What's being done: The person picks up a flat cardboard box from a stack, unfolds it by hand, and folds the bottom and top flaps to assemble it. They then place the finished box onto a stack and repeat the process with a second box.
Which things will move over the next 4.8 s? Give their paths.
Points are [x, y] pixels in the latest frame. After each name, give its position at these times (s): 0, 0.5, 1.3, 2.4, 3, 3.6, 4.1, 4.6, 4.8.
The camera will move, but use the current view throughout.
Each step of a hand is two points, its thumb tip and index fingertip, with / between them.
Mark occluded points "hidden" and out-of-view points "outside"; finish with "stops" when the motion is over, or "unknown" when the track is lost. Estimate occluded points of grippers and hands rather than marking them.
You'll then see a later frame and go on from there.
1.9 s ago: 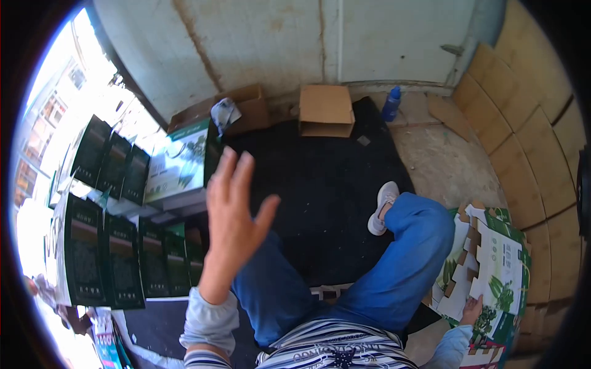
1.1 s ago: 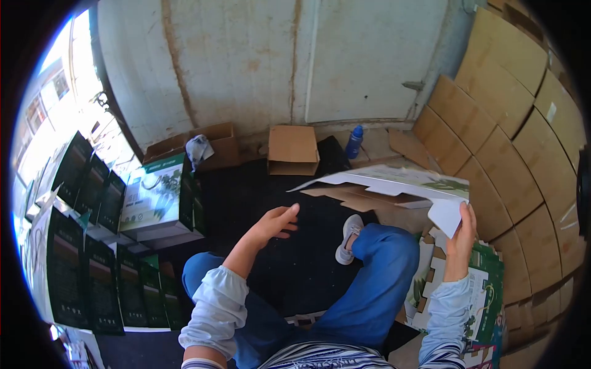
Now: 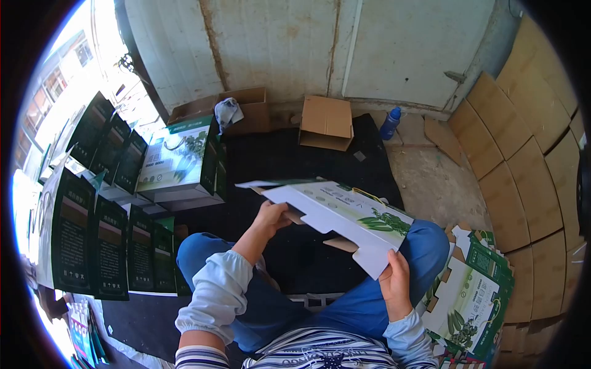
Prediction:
green and white cardboard box: [337, 214] [291, 189] [306, 211] [336, 210] [327, 209] [316, 209] [315, 210] [310, 209] [309, 209]
left hand: [287, 206]/[288, 200] [275, 187]/[274, 166] [296, 201]/[288, 181] [300, 237]/[310, 212] [280, 219]/[278, 218] [248, 155]/[257, 165] [242, 188]/[238, 170] [255, 205]/[255, 194] [265, 207]/[266, 191]
right hand: [394, 250]/[385, 242] [389, 246]/[385, 246] [325, 228]/[330, 213] [369, 207]/[377, 193] [364, 228]/[362, 210] [326, 219]/[334, 204] [323, 212]/[337, 198] [319, 209]/[331, 191] [330, 196]/[343, 185]

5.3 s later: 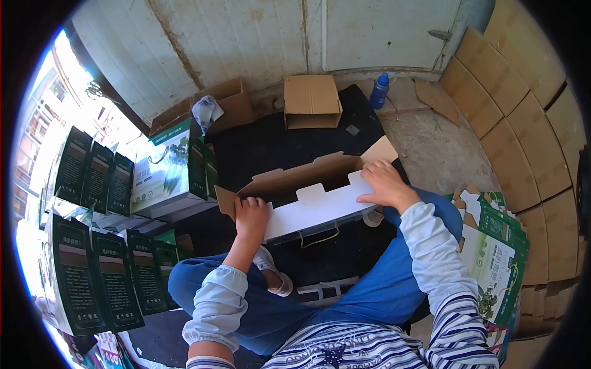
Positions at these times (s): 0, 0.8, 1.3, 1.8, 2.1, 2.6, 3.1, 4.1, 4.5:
green and white cardboard box: [307, 198] [316, 199] [316, 193] [315, 193] [313, 190] [310, 191] [310, 204] [315, 227] [304, 229]
left hand: [259, 207]/[257, 199] [258, 221]/[232, 202] [277, 218]/[269, 205] [279, 212]/[268, 196] [280, 203]/[268, 177] [280, 201]/[264, 184] [273, 212]/[255, 199] [261, 240]/[260, 239] [288, 225]/[271, 218]
right hand: [359, 197]/[365, 177] [359, 196]/[360, 173] [347, 191]/[347, 161] [373, 165]/[376, 145] [370, 166]/[367, 149] [355, 174]/[357, 157] [350, 192]/[355, 167] [339, 214]/[350, 200] [317, 226]/[326, 216]

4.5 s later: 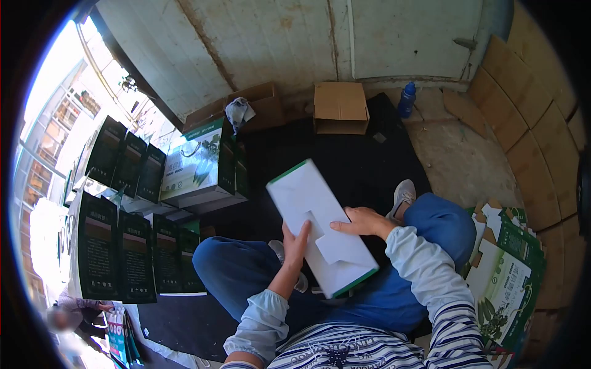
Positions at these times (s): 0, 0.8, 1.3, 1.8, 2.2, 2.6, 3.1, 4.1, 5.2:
green and white cardboard box: [321, 228] [328, 193] [328, 191] [332, 195] [336, 197] [334, 194] [334, 215] [332, 206] [336, 208]
left hand: [307, 223]/[292, 215] [319, 182]/[316, 185] [278, 173]/[294, 173] [320, 223]/[302, 203] [330, 234]/[315, 212] [326, 231]/[312, 212] [261, 215]/[276, 223] [263, 214]/[276, 212] [280, 207]/[281, 210]
right hand: [334, 225]/[344, 217] [349, 220]/[362, 210] [357, 197]/[359, 160] [358, 194]/[360, 166] [362, 217]/[360, 188] [360, 210]/[365, 185] [397, 157]/[390, 176] [390, 185]/[381, 184] [384, 186]/[391, 169]

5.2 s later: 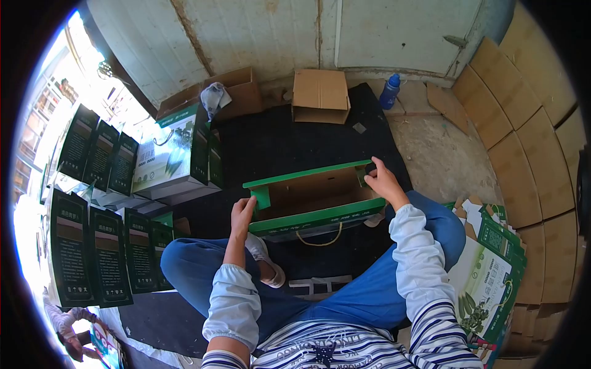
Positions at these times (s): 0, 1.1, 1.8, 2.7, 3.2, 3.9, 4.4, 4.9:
left hand: [254, 199]/[255, 202] [252, 213]/[251, 214] [260, 211]/[265, 219] [264, 210]/[265, 212] [270, 211]/[261, 204] [292, 235]/[282, 208] stops
right hand: [365, 179]/[372, 161] [346, 202]/[346, 179] [346, 202]/[346, 181] [354, 195]/[363, 198] [352, 198]/[365, 195] [362, 199]/[367, 194] [361, 197]/[371, 192] [359, 196]/[372, 190]

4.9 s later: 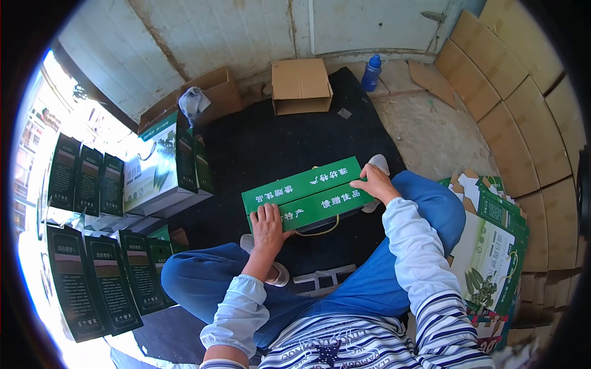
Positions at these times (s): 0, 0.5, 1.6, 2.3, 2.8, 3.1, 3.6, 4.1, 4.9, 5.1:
green and white cardboard box: [307, 196] [307, 198] [183, 149] [149, 159] [140, 158] stops
left hand: [291, 232]/[273, 205] [270, 238]/[243, 213] [138, 133]/[103, 130] [187, 166]/[165, 144] [163, 172]/[146, 149] [192, 164]/[168, 139] [255, 209]/[244, 191] [261, 207]/[245, 192] [271, 230]/[265, 214] [273, 231]/[266, 216]
right hand: [352, 184]/[365, 177] [368, 178]/[370, 176] [236, 129]/[240, 133] [252, 207]/[252, 199] [316, 243]/[312, 233] [325, 261]/[322, 249] [330, 268]/[326, 256] [453, 247]/[457, 236] [458, 289]/[448, 289] [462, 287]/[454, 285]

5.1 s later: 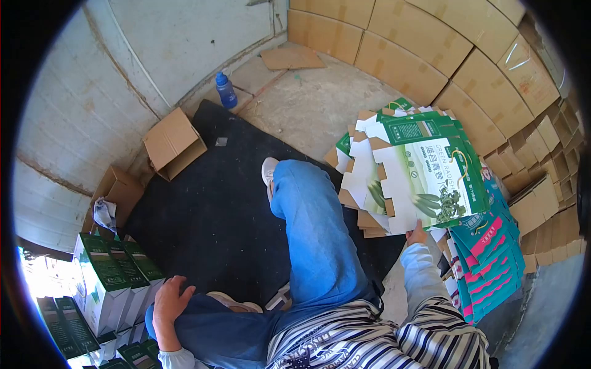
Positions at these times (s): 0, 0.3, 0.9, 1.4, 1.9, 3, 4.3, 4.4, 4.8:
green and white cardboard box: [427, 175] [430, 172] [359, 103] [160, 238] [196, 271] [196, 264] [175, 246] [169, 245] [159, 275]
left hand: [192, 290]/[183, 281] [189, 289]/[179, 279] [188, 291]/[176, 277] [94, 287]/[104, 263] [150, 263]/[161, 258] [162, 257]/[175, 253] [167, 264]/[148, 248] [162, 260]/[153, 244] [160, 260]/[150, 247]
right hand: [422, 219]/[414, 221] [425, 209]/[420, 212] [431, 156]/[416, 146] [254, 244]/[242, 243] [271, 277]/[259, 281] [185, 273]/[190, 249] [182, 206]/[185, 199] [183, 204]/[185, 197] [153, 218]/[130, 208]

